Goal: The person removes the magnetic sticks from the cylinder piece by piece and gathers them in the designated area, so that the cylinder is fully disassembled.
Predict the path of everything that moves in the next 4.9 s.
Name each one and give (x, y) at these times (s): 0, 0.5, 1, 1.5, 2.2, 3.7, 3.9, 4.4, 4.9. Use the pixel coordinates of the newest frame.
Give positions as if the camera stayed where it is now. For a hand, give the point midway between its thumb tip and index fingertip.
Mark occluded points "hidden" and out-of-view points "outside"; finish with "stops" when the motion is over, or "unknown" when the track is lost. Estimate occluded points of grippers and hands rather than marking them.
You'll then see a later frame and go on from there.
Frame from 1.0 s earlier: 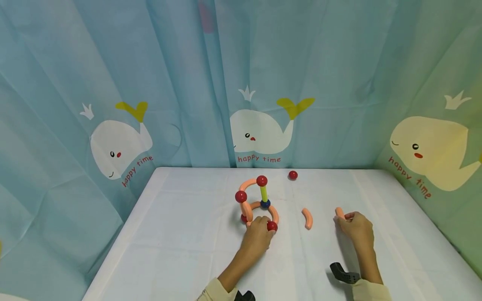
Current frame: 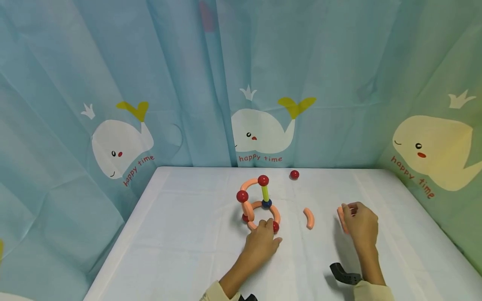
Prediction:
curved peach magnetic stick: (249, 211) (249, 211) (249, 211) (249, 211) (255, 214) (272, 218) stops
curved peach magnetic stick: (249, 182) (249, 182) (249, 182) (249, 182) (247, 185) (245, 208) stops
red magnetic ball: (263, 181) (263, 181) (263, 181) (263, 180) (259, 181) (245, 190) stops
red magnetic ball: (242, 196) (242, 196) (242, 196) (243, 196) (245, 202) (258, 215) stops
left hand: (287, 232) (301, 233) (253, 191) (251, 192) (256, 203) (271, 218) stops
right hand: (356, 207) (316, 204) (287, 216) (281, 220) (283, 217) (281, 211) (280, 211) (281, 202) (275, 217)

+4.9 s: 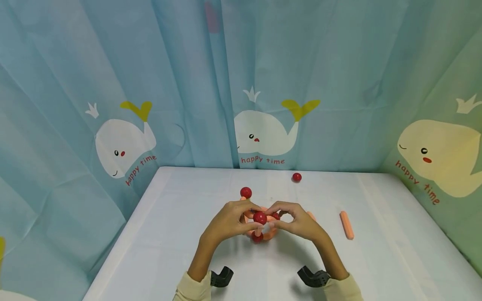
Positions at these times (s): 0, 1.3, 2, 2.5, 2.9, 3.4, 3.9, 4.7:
curved peach magnetic stick: (273, 222) (277, 221) (300, 213) (320, 218) (321, 222) (320, 222) (318, 222) hidden
right hand: (277, 220) (279, 217) (302, 203) (324, 209) (326, 215) (328, 216) (327, 217) (298, 210)

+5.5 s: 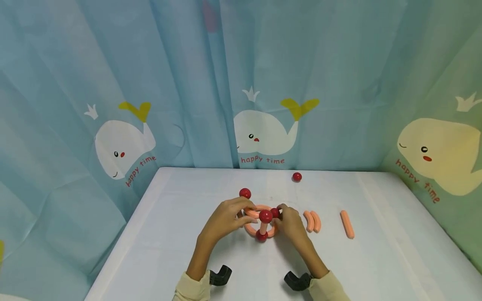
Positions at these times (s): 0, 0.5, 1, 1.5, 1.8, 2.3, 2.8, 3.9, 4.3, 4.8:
curved peach magnetic stick: (249, 212) (253, 210) (253, 209) (253, 209) (253, 208) (252, 210) (250, 212) (243, 205) (243, 202) (241, 200)
red magnetic ball: (265, 216) (271, 211) (271, 209) stops
left hand: (266, 217) (270, 214) (270, 212) (270, 212) (270, 211) (270, 214) (267, 215) (261, 210) (259, 207) (254, 202)
right hand: (285, 214) (287, 207) (279, 208) (276, 209) (276, 209) (278, 208) (277, 209) (288, 196) (286, 193) (269, 189)

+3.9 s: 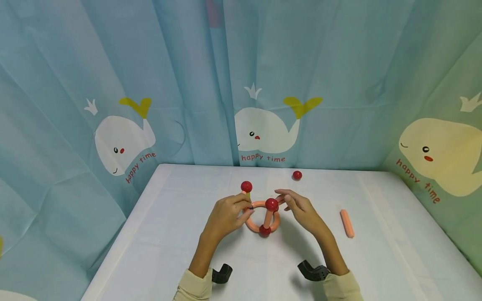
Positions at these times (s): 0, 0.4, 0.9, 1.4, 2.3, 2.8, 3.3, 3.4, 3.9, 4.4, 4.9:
curved peach magnetic stick: (243, 203) (243, 200) (242, 198) (240, 195) (242, 198) (242, 198) (237, 198) (234, 199) (219, 208) (214, 214) (213, 215)
left hand: (261, 209) (260, 205) (254, 201) (251, 194) (253, 193) (252, 194) (248, 194) (246, 194) (230, 204) (226, 210) (224, 210)
right hand: (288, 195) (287, 192) (270, 187) (264, 184) stops

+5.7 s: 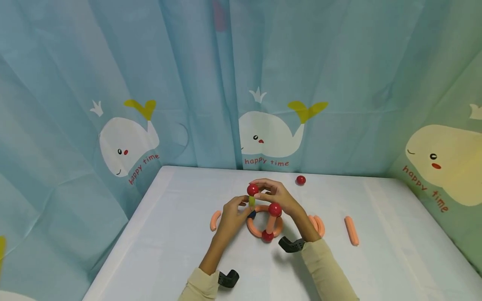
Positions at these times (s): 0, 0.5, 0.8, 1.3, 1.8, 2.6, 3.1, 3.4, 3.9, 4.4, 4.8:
red magnetic ball: (252, 190) (253, 189) (253, 189) (253, 189) (254, 183) (276, 177) (310, 180) stops
right hand: (263, 189) (262, 191) (263, 190) (263, 191) (265, 186) (286, 177) (319, 180) (321, 182) stops

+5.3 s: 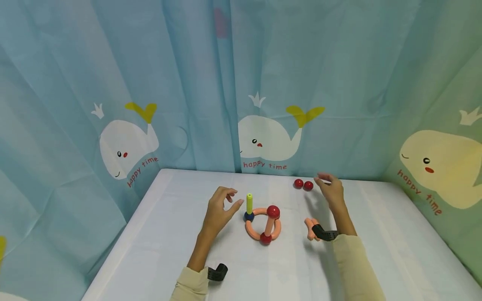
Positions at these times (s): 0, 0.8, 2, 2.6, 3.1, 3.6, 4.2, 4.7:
red magnetic ball: (273, 212) (273, 212) (269, 216) (269, 216) (269, 216) (272, 210) (305, 188) (322, 188)
left hand: (250, 197) (279, 225) (279, 229) stops
right hand: (327, 176) (286, 207) (275, 220) (276, 220) (276, 219) (279, 213) (313, 188) (331, 188)

